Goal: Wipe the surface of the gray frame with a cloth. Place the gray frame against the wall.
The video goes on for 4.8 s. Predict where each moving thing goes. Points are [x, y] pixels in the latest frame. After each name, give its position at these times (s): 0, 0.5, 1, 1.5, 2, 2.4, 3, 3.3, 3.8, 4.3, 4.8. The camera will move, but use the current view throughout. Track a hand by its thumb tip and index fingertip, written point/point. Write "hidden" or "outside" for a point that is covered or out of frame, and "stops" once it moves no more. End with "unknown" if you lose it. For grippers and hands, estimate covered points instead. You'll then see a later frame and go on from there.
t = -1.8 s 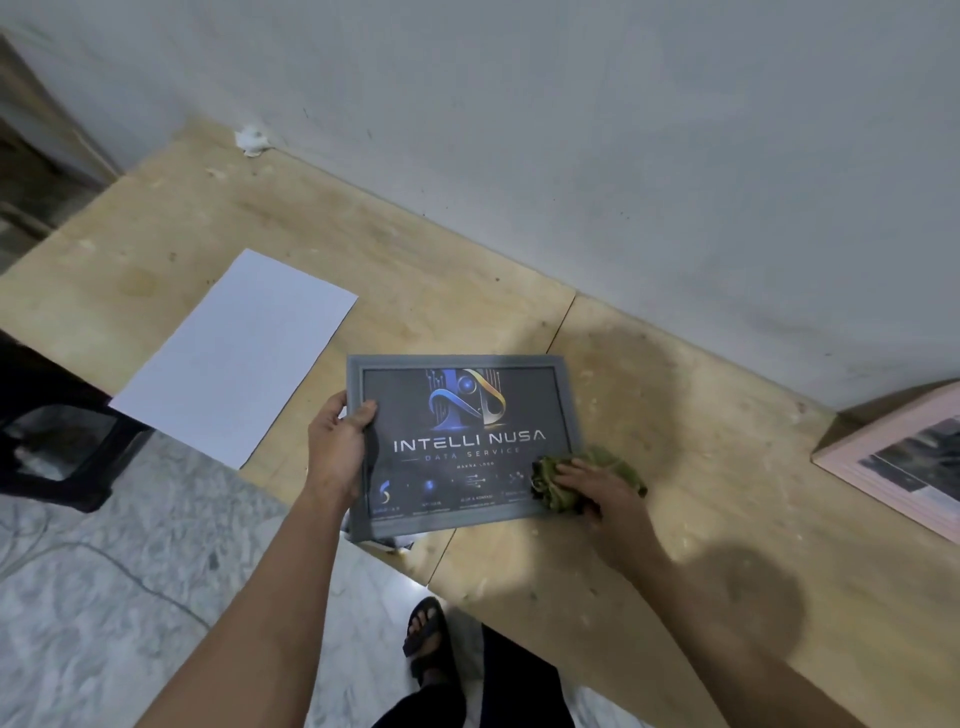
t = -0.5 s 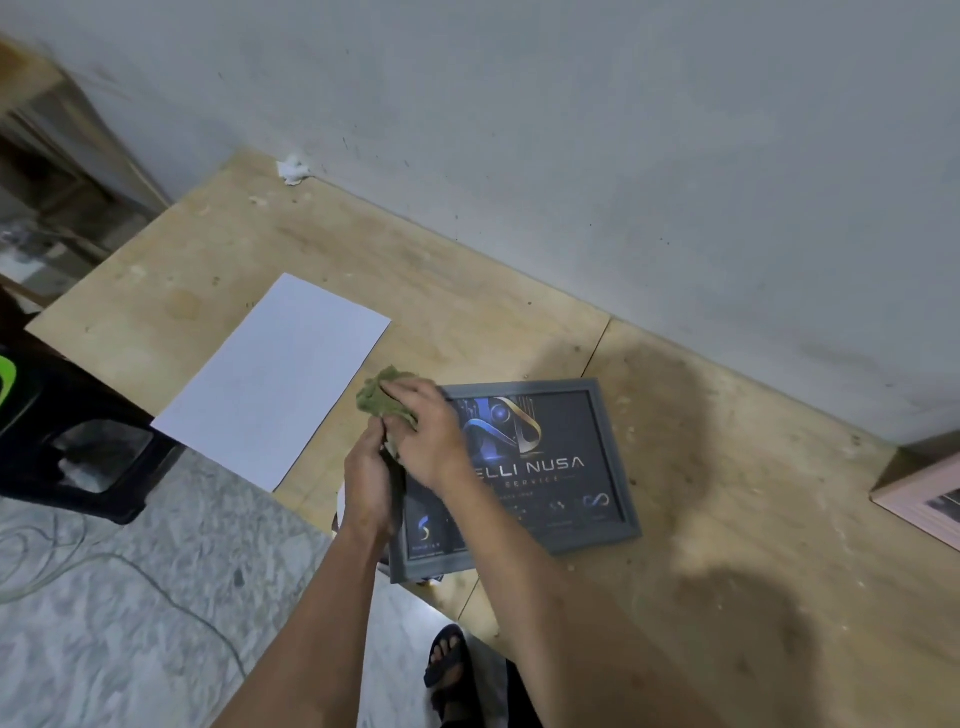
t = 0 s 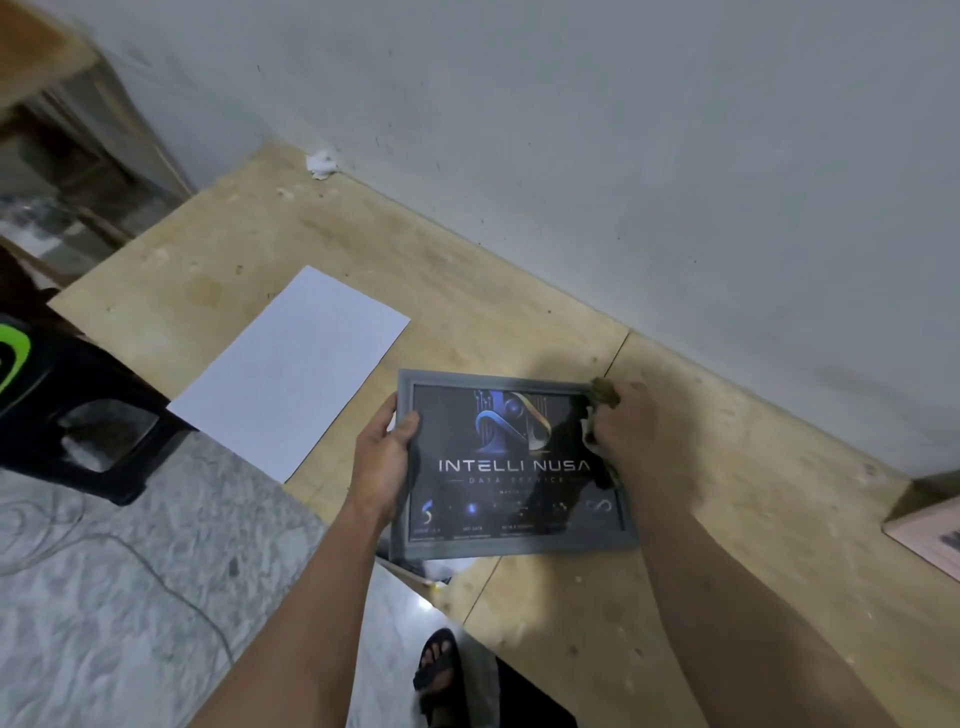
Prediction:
gray rectangular picture frame: [513, 465] [516, 469] [510, 465] [484, 464] [464, 441] [458, 407] [436, 375] [430, 376] [434, 366] [565, 357] [880, 376]
green cloth: [603, 399] [454, 407] [475, 376] [451, 548] [508, 462] [502, 444] [591, 309] [563, 310] [560, 310] [570, 316] [581, 322]
left hand: [414, 413]/[409, 387] [415, 422]/[422, 394] [413, 417]/[421, 397] [387, 412]/[391, 390] [357, 378]/[360, 357] [342, 354]/[342, 331] [340, 327]/[339, 314] [336, 331]/[333, 320] [333, 328]/[331, 319] [432, 277]/[438, 253] [736, 250]/[733, 242]
right hand: [606, 405]/[594, 393] [473, 430]/[447, 408] [490, 379]/[469, 368] [480, 518]/[439, 505] [495, 503]/[468, 475] [549, 409]/[519, 398] [618, 283]/[596, 273] [578, 316]/[564, 296] [566, 320]/[560, 287] [734, 352]/[724, 341] outside

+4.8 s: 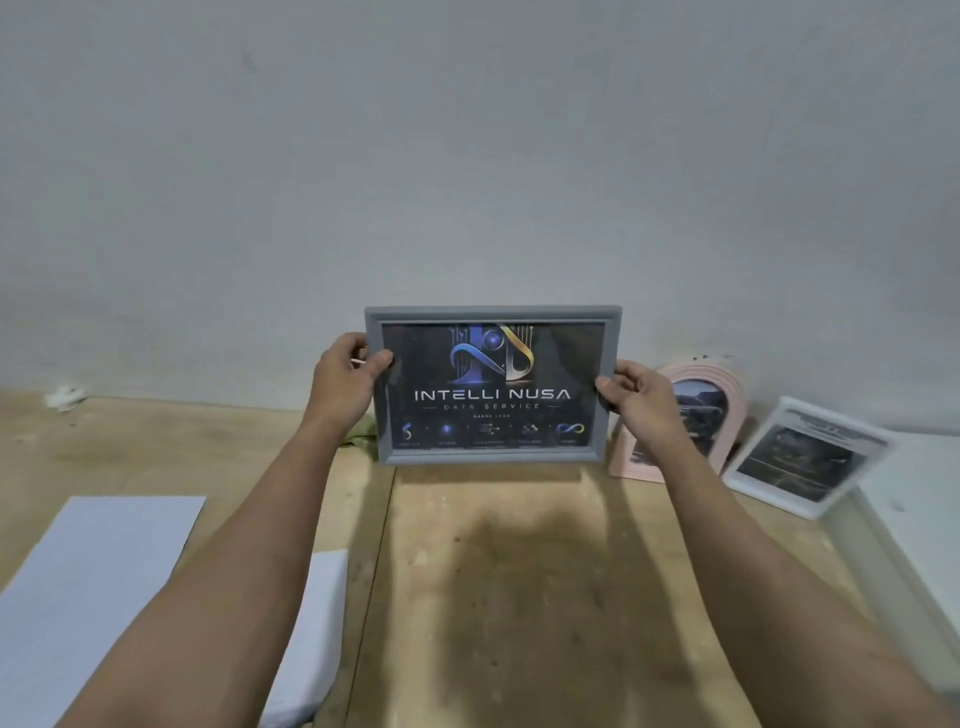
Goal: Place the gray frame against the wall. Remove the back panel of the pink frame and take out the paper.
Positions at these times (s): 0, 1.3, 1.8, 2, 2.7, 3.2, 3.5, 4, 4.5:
gray rectangular picture frame: [492, 387] [508, 398] stops
pink arched picture frame: [690, 419] [690, 419] [690, 419] [683, 420] [675, 434] [537, 531] [485, 611] [478, 609] [486, 621]
brown arched back panel: hidden hidden hidden hidden hidden [557, 516] [486, 611] [478, 608] [461, 603]
printed paper with car dashboard pictures: [693, 419] [693, 419] [693, 419] [673, 430] [658, 447] hidden hidden hidden hidden
left hand: [386, 352]/[384, 348] [442, 381]/[422, 372] [572, 389]/[561, 378] [624, 396]/[617, 386] [633, 399]/[636, 394] [489, 478]/[499, 488] [412, 562]/[434, 568] [399, 571]/[418, 561] [388, 566]/[398, 572]
right hand: [600, 384]/[597, 372] [583, 420]/[589, 411] [676, 432]/[695, 423] [720, 431]/[732, 426] [732, 433]/[732, 430] [560, 569]/[556, 565] [557, 646]/[567, 638] [507, 668]/[550, 639] [506, 682]/[548, 622]

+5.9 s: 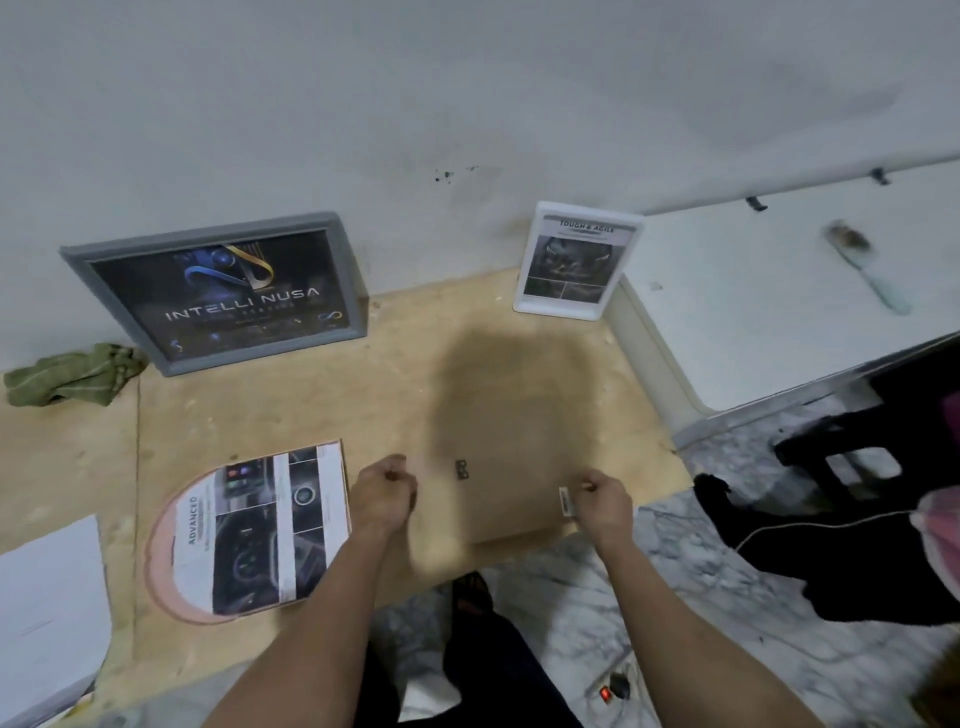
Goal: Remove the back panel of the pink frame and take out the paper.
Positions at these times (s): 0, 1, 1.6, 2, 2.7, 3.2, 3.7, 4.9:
printed paper with car dashboard pictures: [261, 530] [256, 534] [260, 534] [258, 535] outside outside outside outside
pickup truck print with white back: [48, 618] [48, 618] [48, 618] [48, 618] [48, 618] [48, 618] [48, 618] [119, 537]
left hand: [412, 488]/[420, 475] [186, 531]/[177, 534] [159, 545]/[168, 535] [151, 556]/[158, 545] outside outside outside outside
right hand: [585, 490]/[575, 479] [332, 523]/[337, 511] [334, 526]/[339, 519] [327, 522]/[337, 519] [79, 530]/[70, 543] outside outside [99, 488]/[97, 495]

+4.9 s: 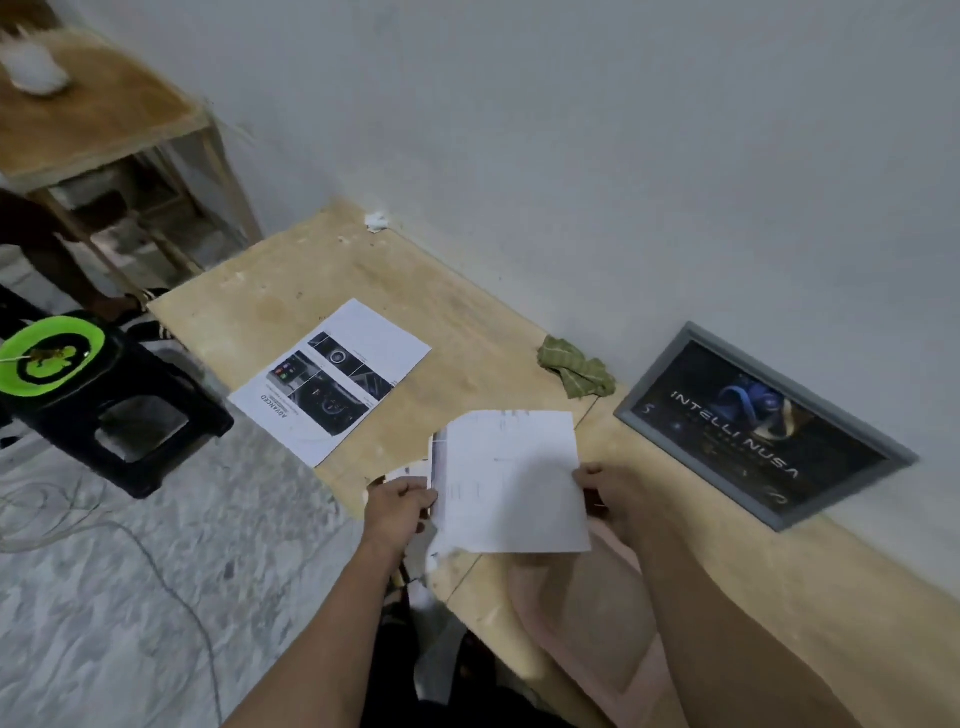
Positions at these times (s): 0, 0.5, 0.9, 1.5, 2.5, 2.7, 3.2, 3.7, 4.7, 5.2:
pink arched picture frame: [595, 623] [595, 623] [595, 623] [595, 623] [595, 623] [595, 623] [595, 623] [595, 623] [618, 589] [621, 593]
brown arched back panel: outside outside outside outside outside outside [625, 616] [630, 633] [656, 608] [664, 617]
pickup truck print with white back: [507, 482] [602, 623] [601, 610] [627, 628] [651, 634] [651, 634] [651, 634] hidden hidden hidden
left hand: [430, 496]/[431, 491] [531, 569]/[531, 572] [534, 565]/[527, 567] [552, 571]/[552, 580] outside [739, 678]/[749, 694] [546, 551]/[553, 554] [562, 573]/[559, 575] [595, 584]/[604, 543] [613, 537]/[614, 524]
right hand: [574, 476]/[570, 479] [671, 686]/[674, 686] [675, 675]/[676, 672] [690, 695]/[703, 681] outside outside [704, 724]/[694, 720] outside [695, 685]/[705, 671] [773, 626]/[756, 616]

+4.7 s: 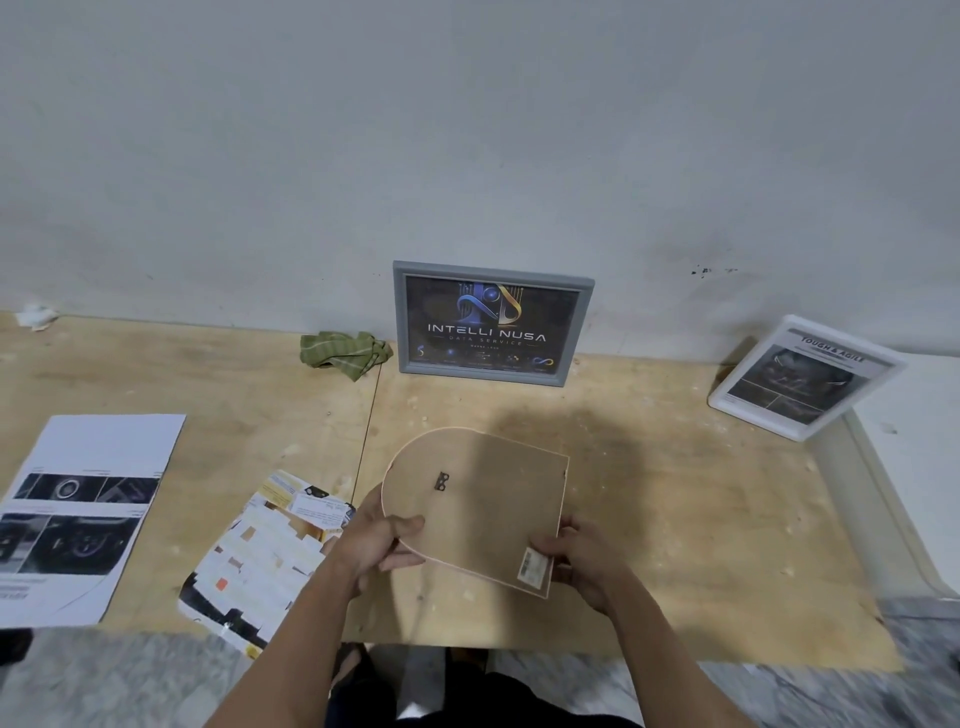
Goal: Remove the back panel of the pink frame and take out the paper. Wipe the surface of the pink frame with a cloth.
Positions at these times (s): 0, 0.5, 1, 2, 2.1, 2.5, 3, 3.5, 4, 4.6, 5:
green cloth: [345, 353] [345, 353] [345, 353] [345, 353] [345, 353] [307, 342] [349, 359] [446, 440] [341, 450] [42, 355] [230, 417]
pink arched picture frame: [478, 507] [480, 510] [454, 426] [298, 434] [280, 439] [253, 469] [300, 484] [375, 522] [332, 451] [217, 333] [182, 283]
pickup truck print with white back: hidden hidden hidden [266, 427] [246, 428] [216, 449] [275, 458] [358, 513] [297, 452] [136, 349] [98, 295]
left hand: [423, 525]/[415, 487] [410, 479]/[410, 467] [376, 387]/[403, 421] [207, 434]/[217, 419] [188, 433]/[198, 417] [169, 450]/[182, 434] [238, 460]/[244, 450] [329, 498]/[333, 487] [257, 447]/[266, 434] [31, 348]/[58, 324] outside
right hand: [528, 541]/[534, 525] [550, 460]/[542, 460] [481, 456]/[487, 458] [323, 405]/[320, 417] [297, 406]/[301, 417] [304, 363]/[323, 333] [352, 342]/[352, 345] [446, 443]/[439, 417] [327, 503]/[299, 461] [106, 393]/outside [302, 415]/[197, 401]

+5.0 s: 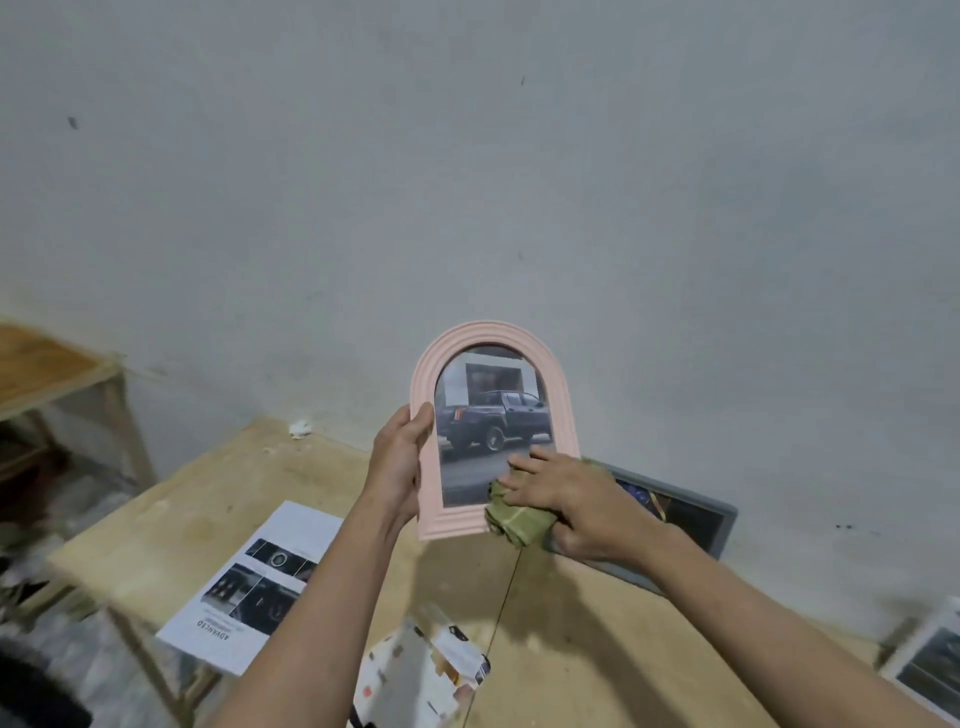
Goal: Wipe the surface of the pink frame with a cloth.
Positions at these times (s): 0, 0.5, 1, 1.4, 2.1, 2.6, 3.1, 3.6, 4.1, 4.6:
green cloth: [519, 513] [619, 365] [694, 336] [609, 495] [608, 501] [647, 385] [585, 441] [698, 299] [697, 333] [647, 482]
pink arched picture frame: [492, 429] [627, 406] [639, 425] [611, 410] [601, 414] [654, 437] [635, 411] [684, 397] [666, 397] [632, 396]
pickup truck print with white back: [492, 425] [619, 413] [638, 425] [610, 403] [601, 406] [628, 436] [637, 398] [680, 396] [663, 395] [632, 391]
left hand: [433, 408]/[447, 412] [565, 376]/[567, 387] [576, 388]/[588, 400] [544, 388]/[553, 397] [535, 383]/[550, 395] [590, 395]/[597, 406] [566, 371]/[578, 384] [611, 352]/[625, 362] [593, 352]/[606, 367] [558, 361]/[575, 380]
right hand: [567, 524]/[508, 496] [636, 406]/[587, 344] [708, 357]/[693, 304] [616, 515]/[571, 476] [608, 515]/[564, 490] [619, 404]/[649, 345] [603, 475]/[571, 449] [711, 338]/[709, 269] [736, 380]/[699, 317] [678, 490]/[634, 457]

